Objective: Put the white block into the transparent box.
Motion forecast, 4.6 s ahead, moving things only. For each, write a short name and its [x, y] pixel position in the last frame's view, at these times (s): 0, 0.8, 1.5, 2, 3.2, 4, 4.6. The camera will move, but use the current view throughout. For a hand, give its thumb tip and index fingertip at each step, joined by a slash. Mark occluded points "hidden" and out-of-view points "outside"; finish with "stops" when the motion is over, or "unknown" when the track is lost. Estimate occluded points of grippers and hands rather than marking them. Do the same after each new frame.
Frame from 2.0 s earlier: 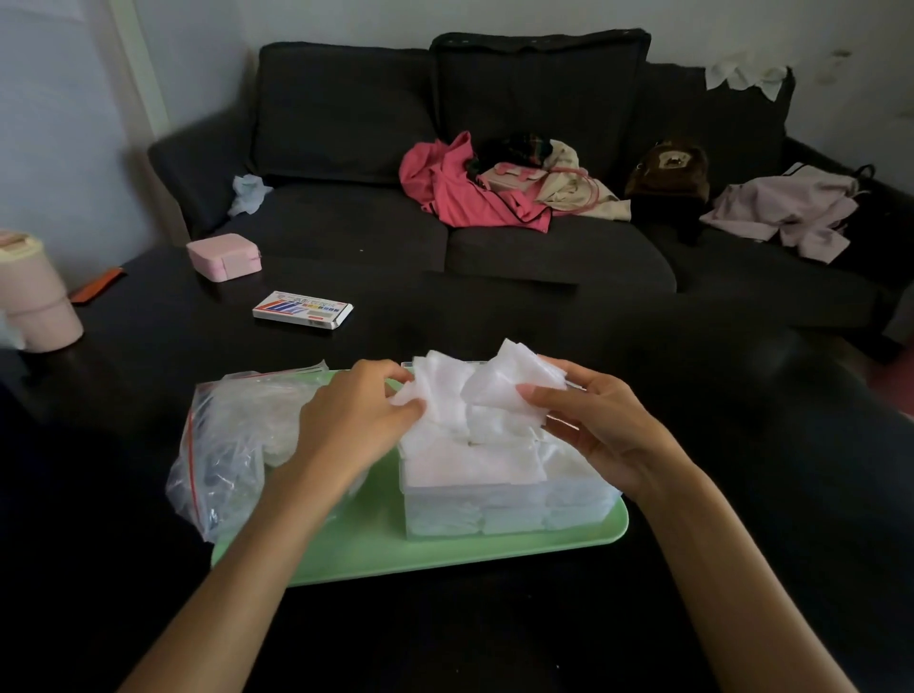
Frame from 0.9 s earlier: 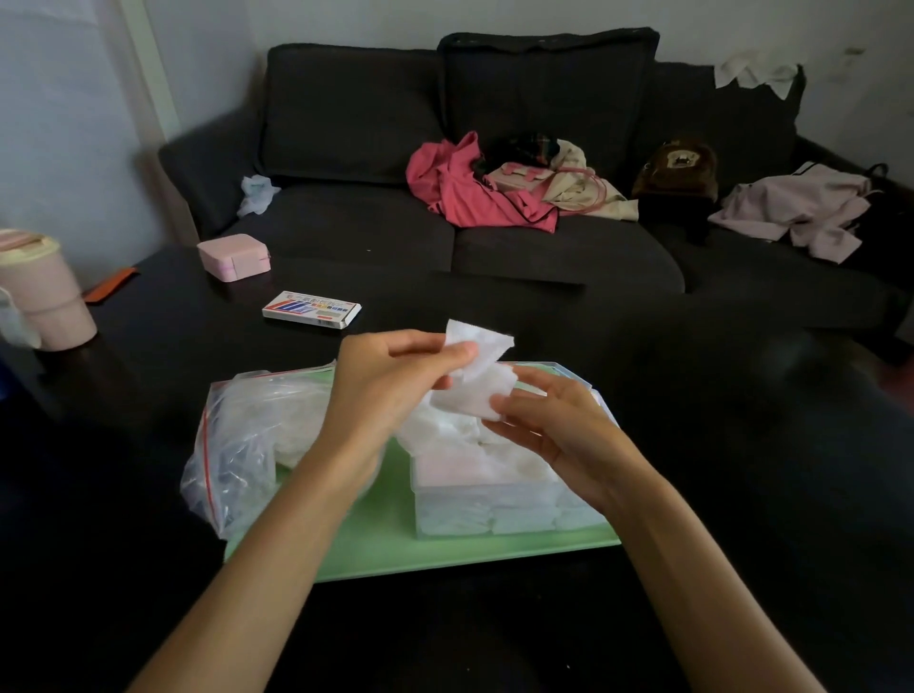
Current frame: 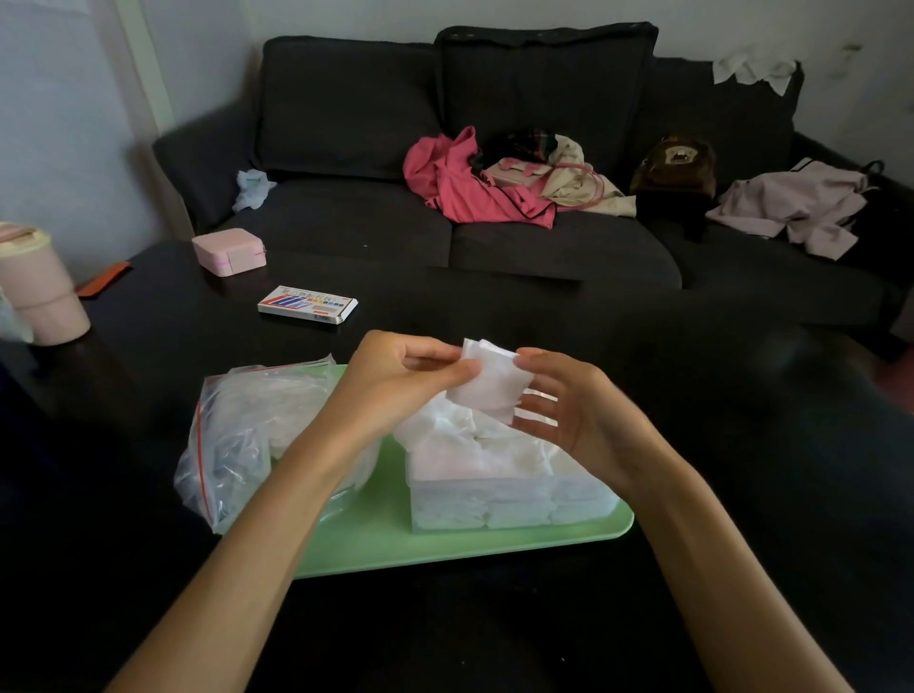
stack of white cotton pads: [491, 379] [503, 397] [484, 418] hidden hidden hidden hidden
stack of white cotton pads: [428, 423] [430, 398] [418, 398] [419, 399] [622, 378] [586, 386] [584, 418]
left hand: [479, 365]/[476, 355] [426, 377]/[402, 363] [397, 358]/[387, 340] [404, 399]/[379, 429] [520, 418]/[518, 421] [567, 378]/[558, 397] [571, 409]/[565, 403]
right hand: [508, 364]/[506, 350] [519, 382]/[520, 369] [492, 406]/[477, 390] [407, 378]/[426, 346] [614, 360]/[616, 341] [577, 371]/[569, 369] [592, 401]/[593, 375]

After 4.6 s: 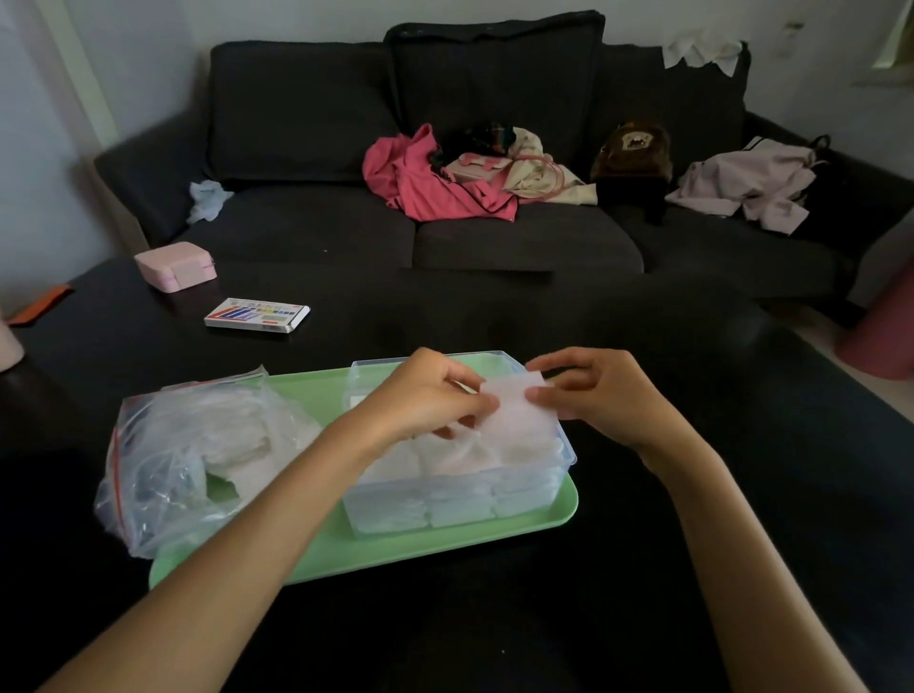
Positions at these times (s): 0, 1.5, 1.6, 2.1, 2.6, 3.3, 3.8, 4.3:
clear zip bag with red seal: [193, 457] [193, 457] [189, 486] [211, 485] [188, 502] [188, 487] [188, 497] [163, 510]
small white cotton pad stack: hidden hidden hidden hidden hidden hidden [184, 376] [204, 392]
left hand: [501, 402]/[495, 396] [169, 431]/[185, 406] [162, 474]/[171, 438] [209, 450]/[203, 415] [159, 484]/[144, 446] [149, 452]/[135, 461] [143, 442]/[151, 440] [202, 427]/[202, 434]
right hand: [522, 393]/[522, 366] [297, 419]/[282, 411] [270, 443]/[260, 430] [320, 436]/[281, 426] [280, 406]/[243, 416] [230, 432]/[229, 417] [236, 379]/[240, 388] [255, 395]/[257, 421]

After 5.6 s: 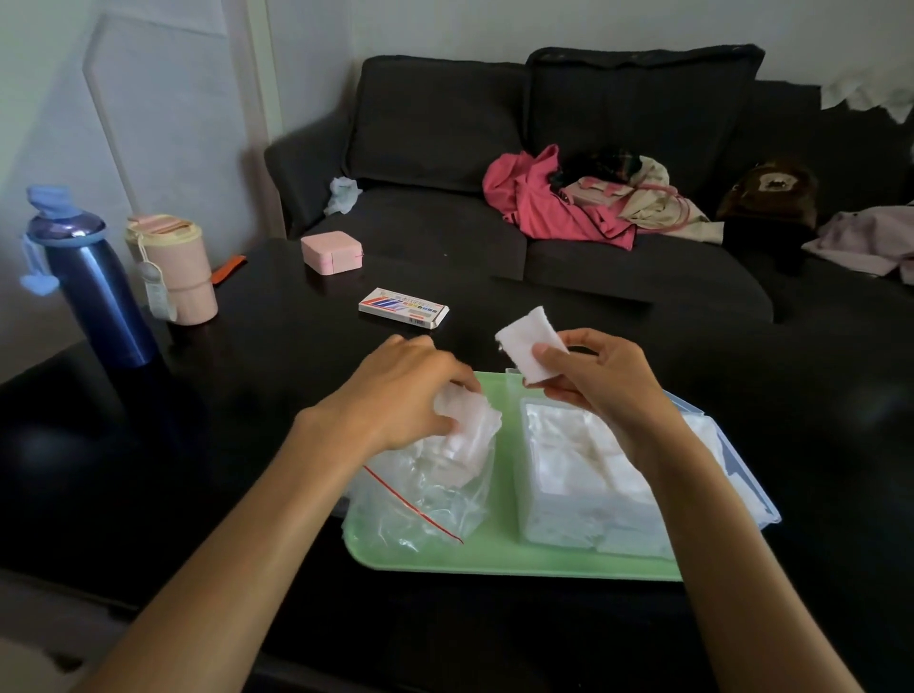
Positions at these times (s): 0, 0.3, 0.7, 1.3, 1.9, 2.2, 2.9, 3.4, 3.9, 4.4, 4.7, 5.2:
small white cotton pad stack: [531, 344] [507, 369] [474, 416] [660, 354] [720, 485] [739, 485] hidden hidden hidden hidden hidden hidden
stack of white cotton pads: [466, 423] [450, 431] [446, 435] [520, 350] [650, 386] [680, 390] [720, 479] [722, 481] [720, 485] [720, 485] [720, 485] hidden
stack of white cotton pads: hidden hidden hidden [466, 425] [466, 425] [466, 425] [466, 425] [466, 425] [466, 425] [459, 434] [475, 398] [557, 385]
left hand: [464, 415]/[487, 376] [439, 419]/[446, 398] [420, 430]/[432, 427] [506, 341]/[485, 309] [628, 380]/[636, 375] [650, 377]/[659, 377] [706, 456]/[668, 473] [713, 483]/[701, 466] [644, 411]/[639, 405] [426, 415]/[401, 398] [412, 404]/[396, 393] [524, 357]/[541, 352]
right hand: [533, 345]/[539, 342] [507, 373]/[503, 368] [456, 419]/[474, 416] [648, 364]/[642, 345] [702, 491]/[688, 462] [738, 364]/[701, 369] [721, 482]/[743, 448] [720, 493]/[713, 464] [671, 418]/[682, 409] [474, 406]/[478, 390] [496, 383]/[503, 378] [566, 384]/[582, 358]

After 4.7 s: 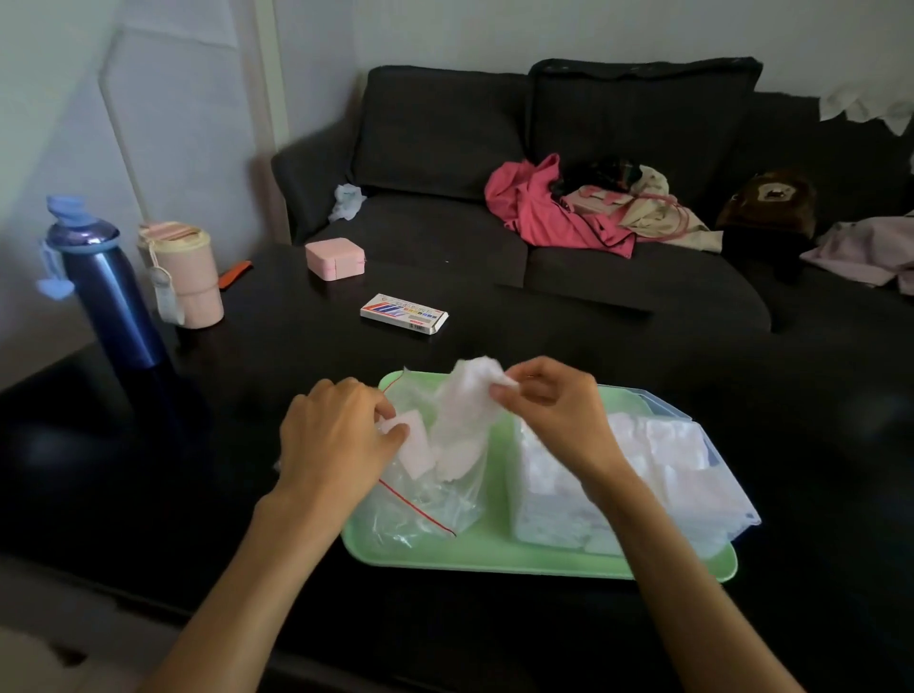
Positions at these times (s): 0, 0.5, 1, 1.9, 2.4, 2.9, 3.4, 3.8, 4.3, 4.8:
clear zip bag with red seal: [418, 493] [418, 493] [418, 493] [418, 493] [418, 493] [418, 493] [418, 493] [418, 493] [418, 493] [387, 479]
stack of white cotton pads: [468, 402] [547, 389] [602, 409] [559, 423] [571, 421] [578, 392] [563, 420] [554, 435] [546, 431] [546, 431]
left hand: [409, 406]/[394, 396] [515, 363]/[531, 358] [564, 384]/[587, 395] [558, 382]/[558, 401] [544, 393]/[575, 401] [574, 391]/[581, 374] [551, 416]/[537, 411] [549, 423]/[541, 404] [468, 367]/[475, 363] [362, 430]/[354, 408]
right hand: [490, 387]/[496, 383] [556, 388]/[571, 364] [602, 392]/[612, 364] [588, 420]/[574, 416] [580, 416]/[586, 393] [591, 378]/[612, 339] [578, 419]/[582, 416] [567, 432]/[555, 405] [571, 419]/[551, 404] [397, 433]/[425, 440]

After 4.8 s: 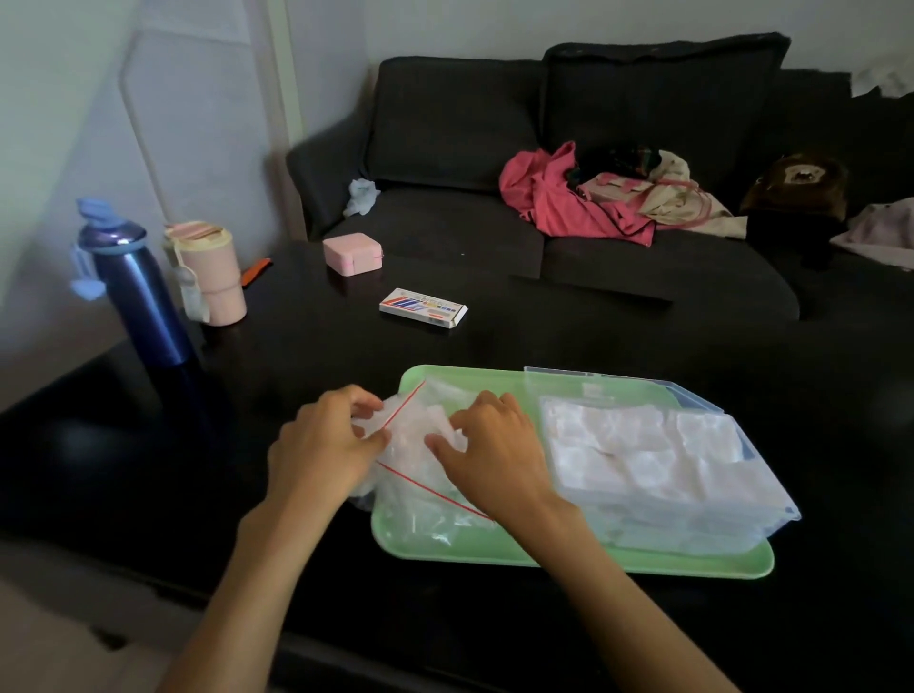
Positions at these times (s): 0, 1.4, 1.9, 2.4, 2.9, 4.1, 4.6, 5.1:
clear zip bag with red seal: [417, 474] [405, 452] [405, 452] [441, 481] [429, 480] [477, 446] stops
white cotton pad: [443, 429] [587, 425] [579, 427] [570, 424] hidden hidden hidden hidden
stack of white cotton pads: hidden hidden hidden [474, 448] [459, 450] [604, 393] [548, 370] [551, 382]
thin white cotton pad: hidden hidden hidden hidden hidden [638, 403] [647, 415] [641, 425]
left hand: [389, 425]/[380, 403] [567, 402]/[567, 402] [562, 410]/[566, 396] [442, 459]/[422, 394] [436, 453]/[421, 392] [583, 397]/[603, 402] [531, 363]/[542, 357] [534, 372]/[549, 369]
right hand: [424, 428]/[450, 435] [596, 416]/[592, 412] [576, 438]/[571, 415] [477, 433]/[482, 418] [445, 450]/[473, 434] [627, 388]/[615, 371] [640, 409]/[625, 382] [623, 426]/[628, 396]

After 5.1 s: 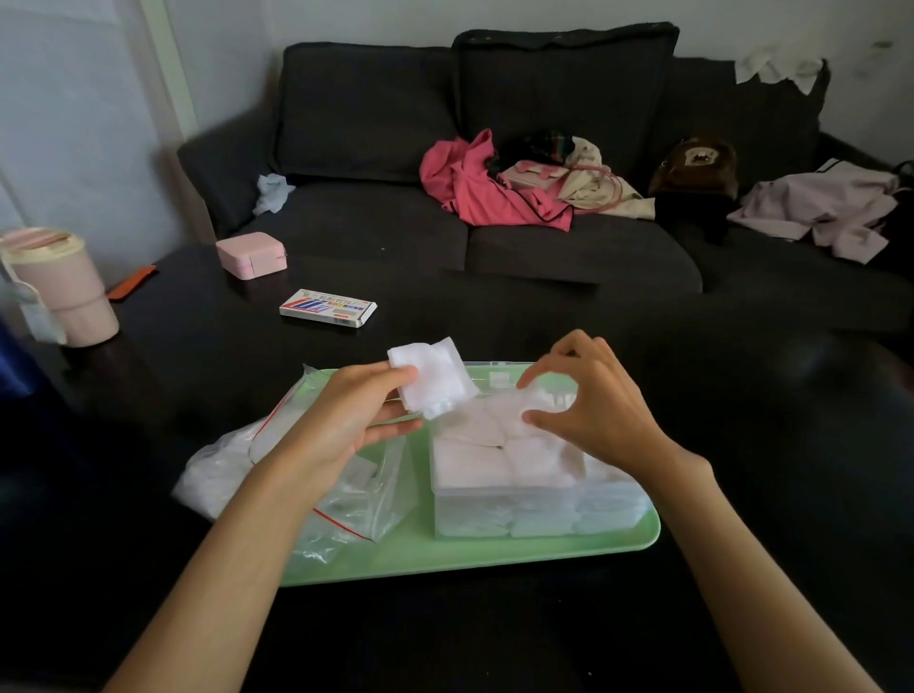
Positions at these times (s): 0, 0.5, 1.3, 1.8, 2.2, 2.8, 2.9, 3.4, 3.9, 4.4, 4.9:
stack of white cotton pads: [431, 377] [497, 375] [525, 364] [528, 410] [526, 411] [525, 408] [530, 408] [537, 411] [538, 417] [538, 416] [529, 418]
thin white cotton pad: [521, 413] [535, 425] [535, 425] [554, 411] [569, 400] [592, 382] [613, 361] [635, 356] [628, 363] [627, 366] [528, 369]
left hand: [414, 369]/[428, 365] [474, 371]/[484, 366] [519, 350]/[507, 371] [522, 414]/[515, 392] [517, 400]/[511, 386] [532, 399]/[525, 377] [531, 401]/[522, 383] [539, 385]/[538, 385] [551, 420]/[559, 409] [534, 429]/[544, 409] [507, 347]/[506, 345]
right hand: [513, 414]/[516, 384] [509, 369]/[501, 386] [536, 361]/[550, 334] [530, 409]/[541, 400] [528, 407]/[526, 384] [588, 378]/[593, 368] [615, 358]/[619, 347] [634, 350]/[641, 341] [629, 357]/[632, 346] [624, 360]/[628, 349] [526, 368]/[522, 349]

